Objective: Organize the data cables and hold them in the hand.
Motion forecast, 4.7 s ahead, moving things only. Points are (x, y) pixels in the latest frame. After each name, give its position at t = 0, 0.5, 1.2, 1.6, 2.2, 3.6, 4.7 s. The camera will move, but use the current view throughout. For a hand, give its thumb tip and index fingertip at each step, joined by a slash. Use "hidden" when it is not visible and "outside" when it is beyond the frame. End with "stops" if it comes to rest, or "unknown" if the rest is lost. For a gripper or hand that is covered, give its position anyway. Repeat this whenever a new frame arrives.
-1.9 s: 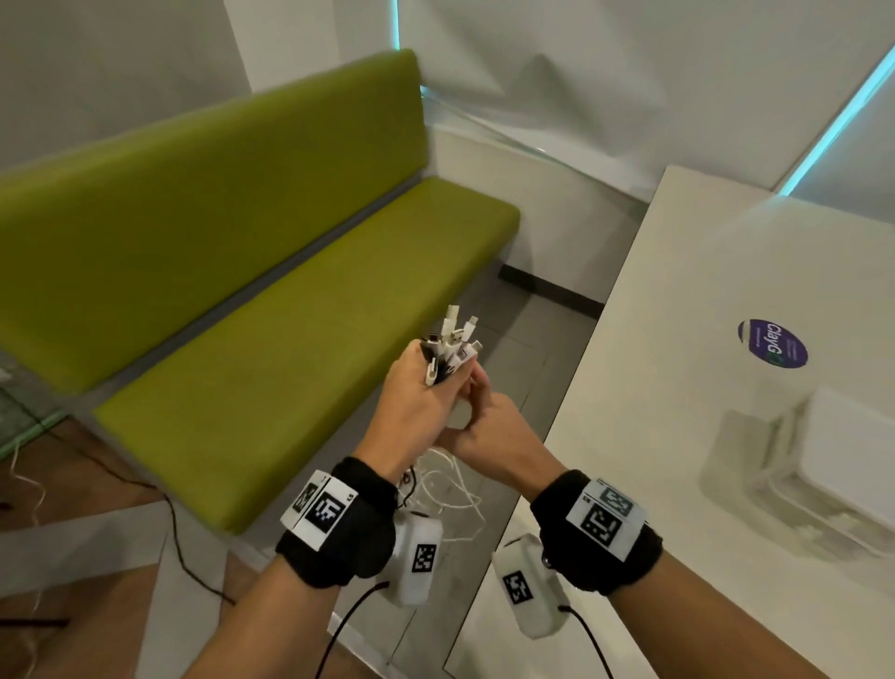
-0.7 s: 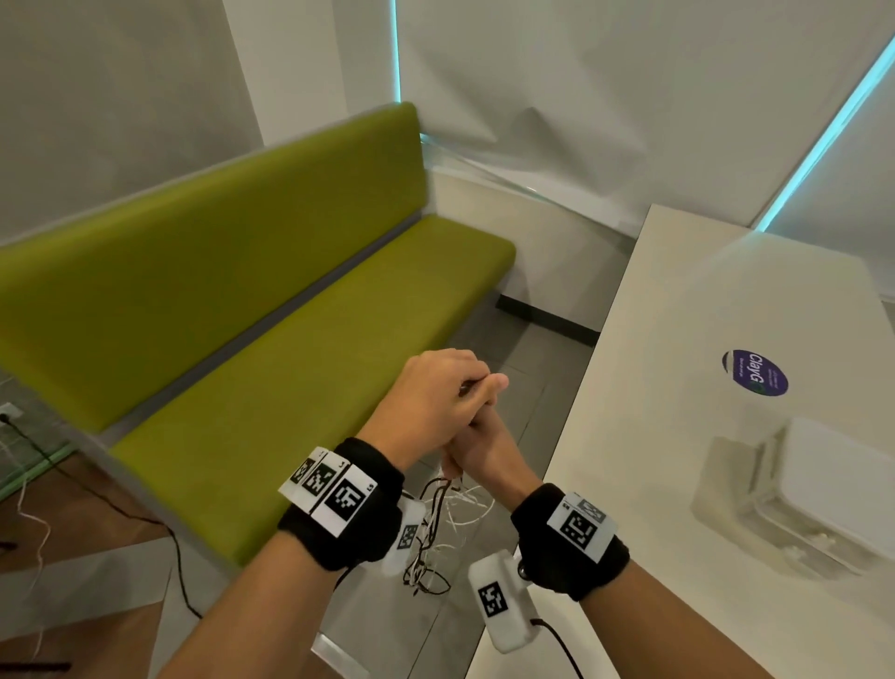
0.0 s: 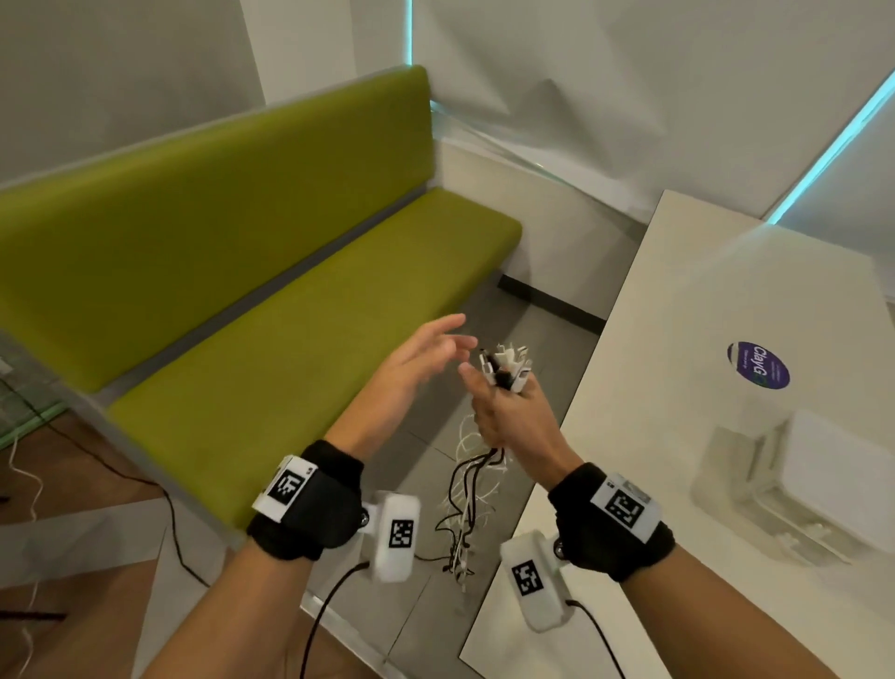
bundle of black and white data cables: (482, 459) (487, 426) (498, 392) (505, 374) (488, 386) (498, 435) (513, 406)
left hand: (457, 345)/(474, 319) (494, 449)/(469, 467) (448, 476)/(452, 396) (522, 424)/(520, 438) (484, 472)/(473, 495) (441, 525)/(421, 511) (442, 445)/(448, 396)
right hand: (458, 367)/(467, 395) (470, 326)/(518, 372) (501, 293)/(544, 333) (455, 364)/(492, 396) (431, 385)/(457, 428) (448, 351)/(501, 382) (466, 344)/(522, 368)

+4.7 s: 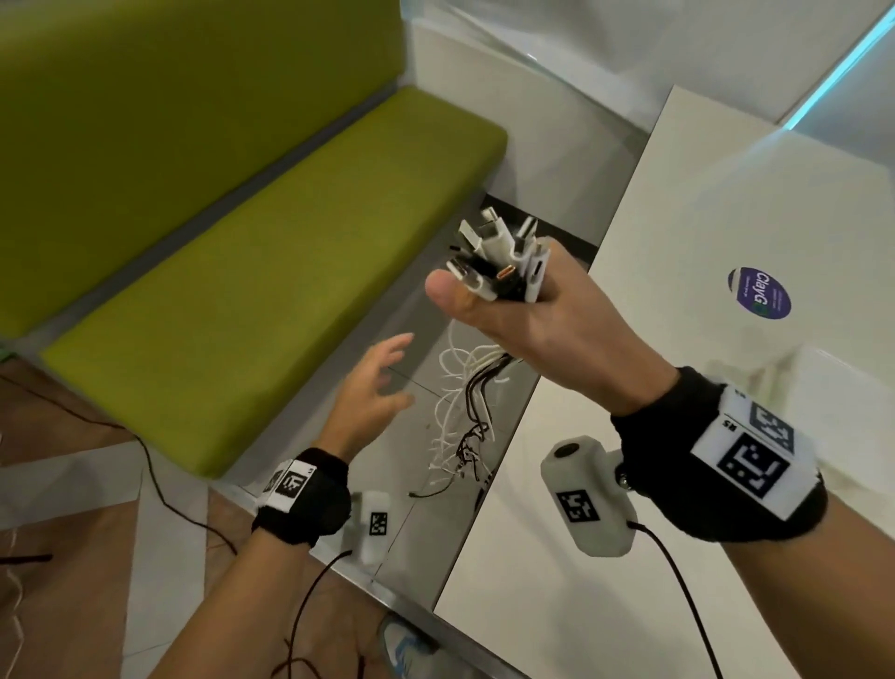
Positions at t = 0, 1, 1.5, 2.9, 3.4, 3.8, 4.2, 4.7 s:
bundle of black and white data cables: (485, 372) (462, 391) (496, 390) (526, 307) (483, 415) (458, 419) (462, 403) (500, 399)
left hand: (410, 396)/(416, 340) (406, 499)/(409, 431) (543, 412)/(550, 387) (532, 397)/(528, 425) (506, 402)/(483, 450) (450, 424)/(422, 463) (397, 483)/(386, 507) (369, 582)/(343, 511)
right hand: (420, 282)/(499, 321) (398, 313)/(437, 369) (420, 305)/(487, 335) (457, 300)/(517, 363) (470, 266)/(535, 346) (439, 277)/(515, 367) (461, 233)/(550, 333) (483, 179)/(571, 297)

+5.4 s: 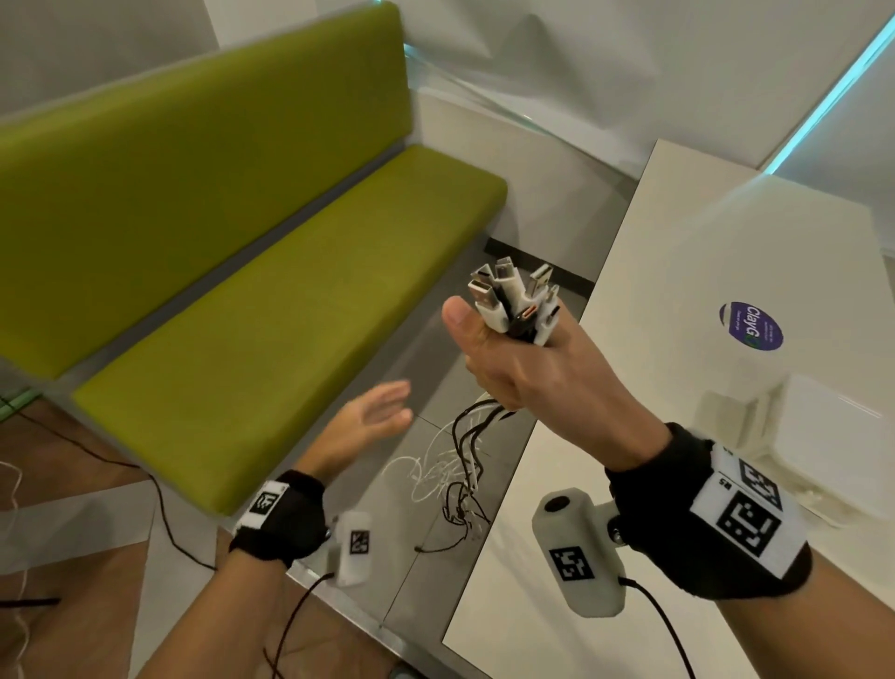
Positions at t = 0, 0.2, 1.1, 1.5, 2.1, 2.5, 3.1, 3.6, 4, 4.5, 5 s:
bundle of black and white data cables: (478, 416) (478, 416) (475, 435) (498, 422) (488, 427) (465, 405) (442, 402) (459, 405) (474, 368) (475, 359) (466, 350)
left hand: (420, 423)/(413, 387) (518, 463)/(537, 384) (508, 459)/(475, 464) (523, 422)/(506, 457) (469, 437)/(453, 460) (477, 426)/(474, 443) (445, 435)/(397, 438) (449, 422)/(426, 453) (445, 378)/(437, 430) (442, 369)/(446, 429) (421, 358)/(457, 422)
right hand: (438, 306)/(510, 355) (422, 327)/(484, 386) (472, 295)/(529, 366) (461, 314)/(545, 359) (472, 315)/(516, 369) (450, 394)/(458, 412) (411, 404)/(452, 448) (443, 379)/(490, 447) (461, 347)/(501, 400) (448, 356)/(479, 399) (427, 339)/(431, 381)

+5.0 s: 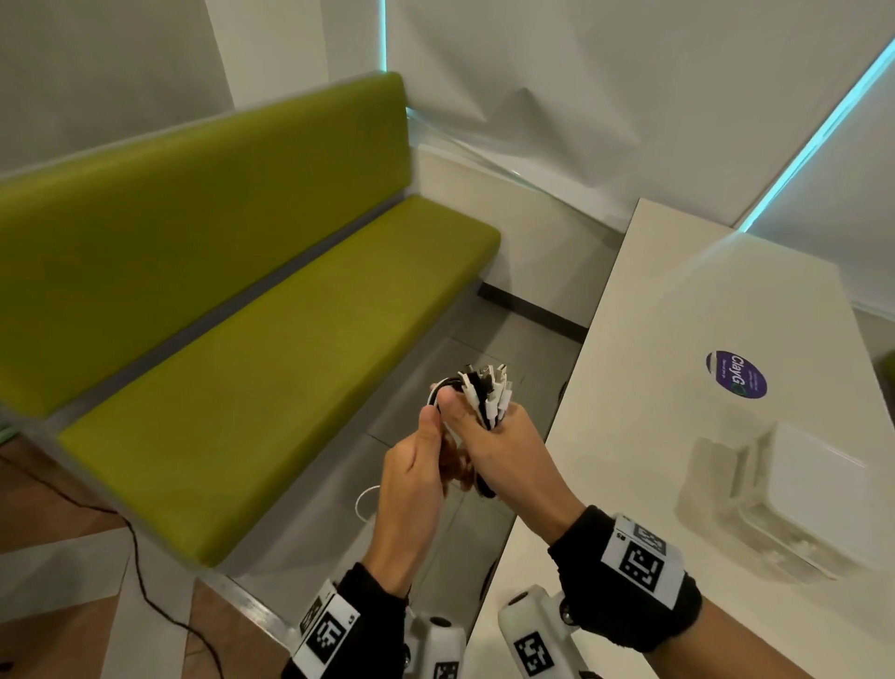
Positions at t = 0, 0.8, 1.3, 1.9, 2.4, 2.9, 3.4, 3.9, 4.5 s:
bundle of black and white data cables: (475, 402) (456, 454) (480, 450) (485, 472) (485, 469) (508, 479) (464, 456) (447, 435) (458, 448)
left hand: (433, 408)/(466, 472) (456, 426)/(472, 468) (476, 462)/(469, 491) (510, 488)/(452, 511) (509, 495)/(453, 514) (460, 519)/(403, 532) (478, 503)/(468, 527) (455, 468)/(406, 472) (456, 491)/(438, 487)
right hand: (441, 391)/(440, 431) (430, 392)/(412, 420) (462, 355)/(466, 418) (476, 346)/(504, 411) (465, 350)/(513, 409) (502, 364)/(557, 410) (430, 482)/(449, 492) (412, 439)/(437, 477) (415, 476)/(448, 497)

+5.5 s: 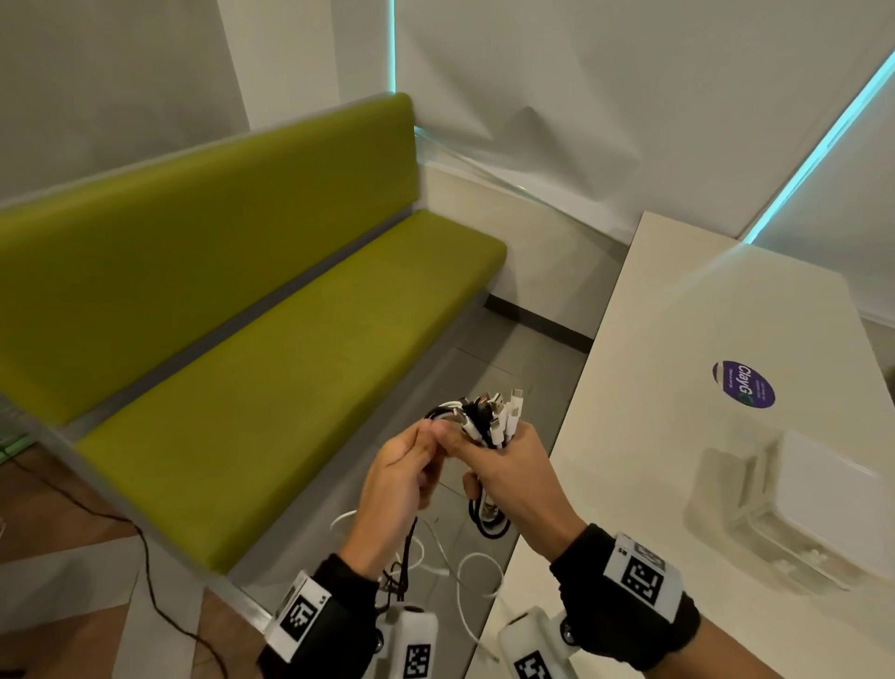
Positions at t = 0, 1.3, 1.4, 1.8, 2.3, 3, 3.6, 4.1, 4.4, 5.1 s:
bundle of black and white data cables: (478, 434) (432, 471) (436, 464) (444, 477) (458, 469) (448, 465) (503, 441) (558, 485) (629, 552) outside
left hand: (432, 421)/(462, 447) (427, 426)/(464, 449) (407, 454)/(436, 491) (455, 511)/(416, 526) (430, 506)/(414, 544) (448, 454)/(446, 383) (479, 482)/(458, 519) (505, 518)/(471, 529) (571, 548)/(522, 556) (764, 663)/outside
right hand: (436, 423)/(442, 440) (412, 387)/(409, 415) (415, 375)/(416, 414) (405, 377)/(434, 414) (403, 372)/(445, 424) (399, 369)/(425, 409) (443, 390)/(471, 405) (529, 430)/(556, 460) (604, 493)/(631, 530) outside

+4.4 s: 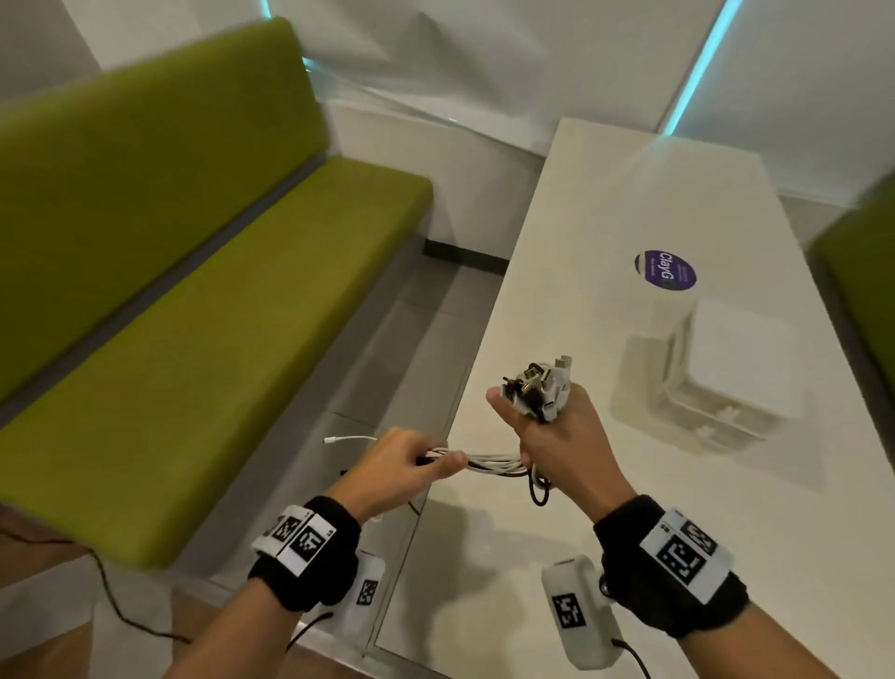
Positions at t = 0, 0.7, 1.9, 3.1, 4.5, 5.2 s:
bundle of black and white data cables: (529, 441) (801, 590) (846, 578) (814, 623) (767, 625) (739, 575)
left hand: (469, 450)/(433, 474) (663, 518)/(611, 562) (826, 612)/(782, 630) outside/(720, 633) (714, 577)/(669, 580) (744, 600)/(677, 572)
right hand: (493, 385)/(519, 415) (805, 532)/(775, 552) (875, 514)/(800, 526) (846, 518)/(845, 574) (716, 600)/(693, 588) (698, 576)/(720, 600)

